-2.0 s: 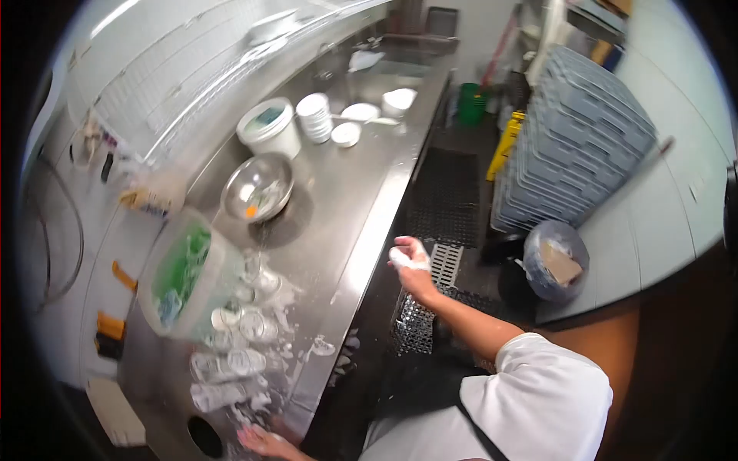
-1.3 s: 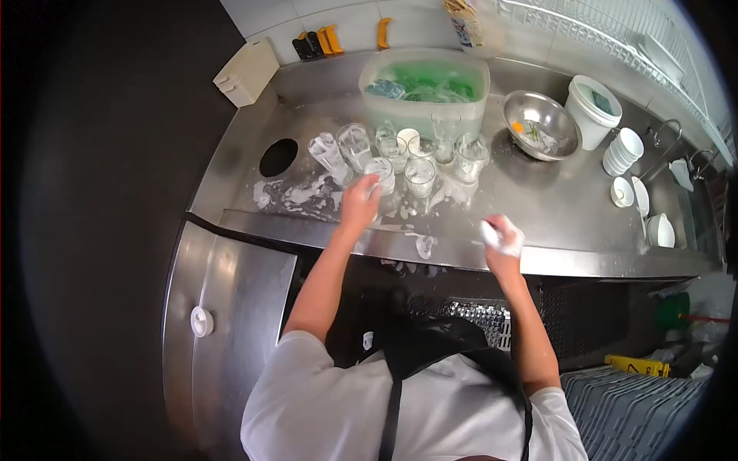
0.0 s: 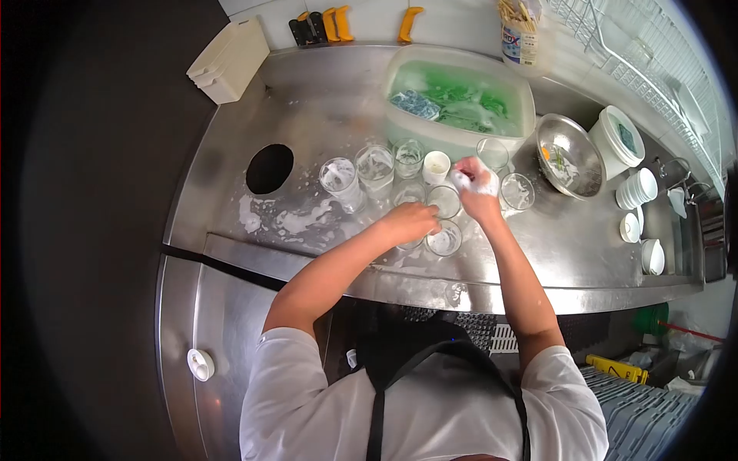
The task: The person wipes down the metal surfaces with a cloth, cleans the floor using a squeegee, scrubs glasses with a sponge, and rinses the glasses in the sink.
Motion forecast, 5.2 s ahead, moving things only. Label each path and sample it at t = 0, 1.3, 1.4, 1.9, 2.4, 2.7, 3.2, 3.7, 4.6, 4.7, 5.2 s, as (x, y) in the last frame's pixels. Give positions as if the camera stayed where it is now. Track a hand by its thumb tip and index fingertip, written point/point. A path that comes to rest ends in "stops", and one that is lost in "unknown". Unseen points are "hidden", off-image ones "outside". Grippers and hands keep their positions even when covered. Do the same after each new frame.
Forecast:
bunch of clear glass mugs: (426, 217) (420, 232) (429, 231) (581, 243) (653, 260) (676, 266) (701, 255) (682, 246) (692, 227) (699, 223) (701, 233)
clear drinking glass: (513, 194) (485, 245) (505, 265) (576, 389) (626, 399) (675, 354) (700, 279) (678, 245) (694, 232) (701, 225) (687, 239)
left hand: (427, 230)/(432, 232) (407, 231)/(410, 213) (408, 207)/(415, 211) (568, 219)/(572, 215) (651, 249)/(648, 237) (676, 253)/(674, 249) (698, 254)/(699, 248) (677, 248)/(678, 243) (688, 227)/(688, 223) (694, 220)/(696, 216) (698, 235)/(698, 229)
right hand: (456, 173)/(458, 167) (466, 253)/(503, 232) (487, 271)/(531, 258) (569, 382)/(585, 391) (623, 392)/(629, 400) (676, 348)/(681, 357) (704, 277)/(708, 278) (679, 250)/(680, 240) (703, 228)/(699, 229) (710, 223)/(708, 223) (691, 242)/(692, 233)

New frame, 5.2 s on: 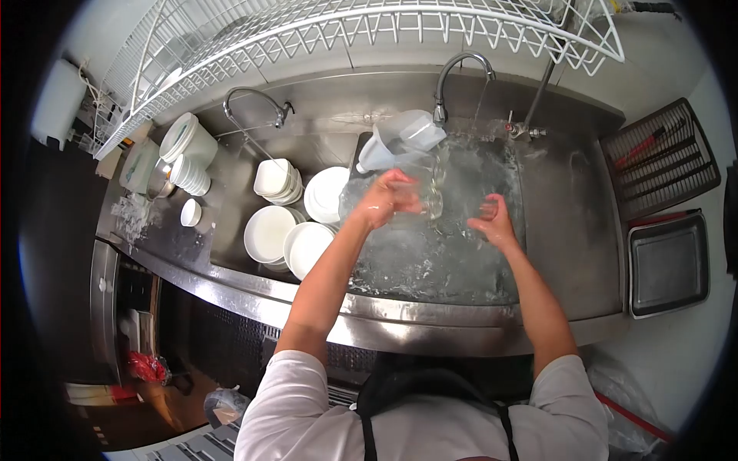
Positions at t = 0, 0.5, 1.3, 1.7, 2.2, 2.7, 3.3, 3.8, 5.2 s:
bunch of clear glass mugs: (417, 188) (416, 242) (343, 185) (330, 144) (414, 225) (404, 231) (314, 163) (417, 227) (405, 223)
clear drinking glass: (480, 216) (487, 240) (423, 170) (424, 155) (470, 237) (460, 225) (395, 153) (459, 216) (471, 227)
left hand: (415, 198)/(411, 182) (420, 233)/(424, 223) (339, 182)/(333, 173) (320, 149)/(315, 141) (416, 240)/(423, 232) (402, 232)/(400, 220) (305, 178)/(304, 159) (401, 236)/(406, 227) (394, 218)/(396, 214)
right hand: (472, 221)/(487, 197) (473, 242)/(481, 228) (424, 180)/(403, 169) (429, 175)/(433, 129) (464, 248)/(473, 220) (459, 235)/(459, 203) (400, 167)/(398, 129) (453, 225)/(466, 205) (467, 232)/(473, 206)

